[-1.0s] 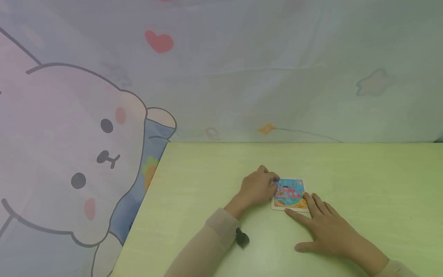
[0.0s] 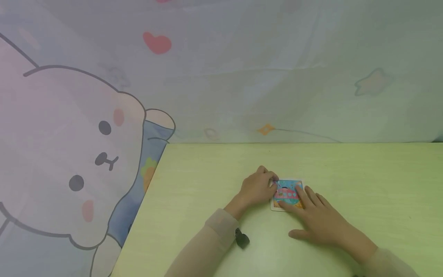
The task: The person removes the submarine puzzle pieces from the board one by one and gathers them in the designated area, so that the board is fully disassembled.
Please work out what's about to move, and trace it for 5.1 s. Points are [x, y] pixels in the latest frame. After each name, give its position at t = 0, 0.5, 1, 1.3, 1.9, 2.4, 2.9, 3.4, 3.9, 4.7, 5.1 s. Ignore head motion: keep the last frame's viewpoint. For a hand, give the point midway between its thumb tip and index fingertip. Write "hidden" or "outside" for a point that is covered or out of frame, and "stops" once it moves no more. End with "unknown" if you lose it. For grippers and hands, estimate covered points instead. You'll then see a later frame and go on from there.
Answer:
right hand: [279, 213] [278, 201] [276, 201] [275, 201] [276, 201] [276, 201] [276, 201] [279, 197] stops

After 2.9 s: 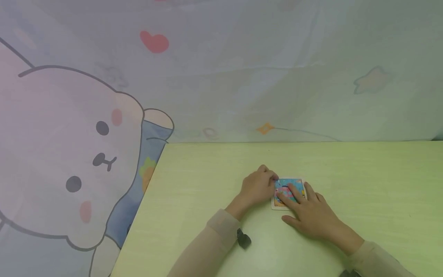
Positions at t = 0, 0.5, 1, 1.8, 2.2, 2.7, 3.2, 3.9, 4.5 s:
blue corner puzzle piece with purple mark: [278, 183] [278, 183] [278, 183] [279, 182] [279, 181] [279, 181] [274, 180] [211, 178] [202, 176]
left hand: [270, 179] [269, 177] [269, 178] [271, 178] [271, 177] [272, 176] [267, 175] [209, 173] [199, 171]

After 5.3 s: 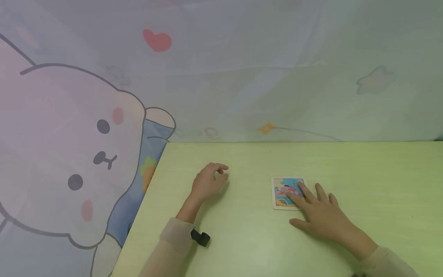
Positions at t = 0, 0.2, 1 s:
left hand: [226, 170] [241, 172] [275, 180]

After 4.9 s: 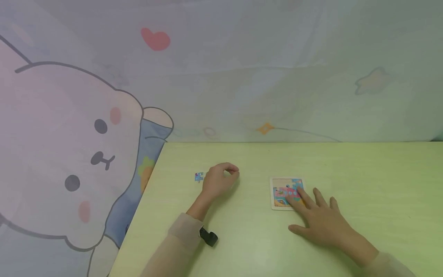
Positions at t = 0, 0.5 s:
left hand: [235, 170] [267, 177]

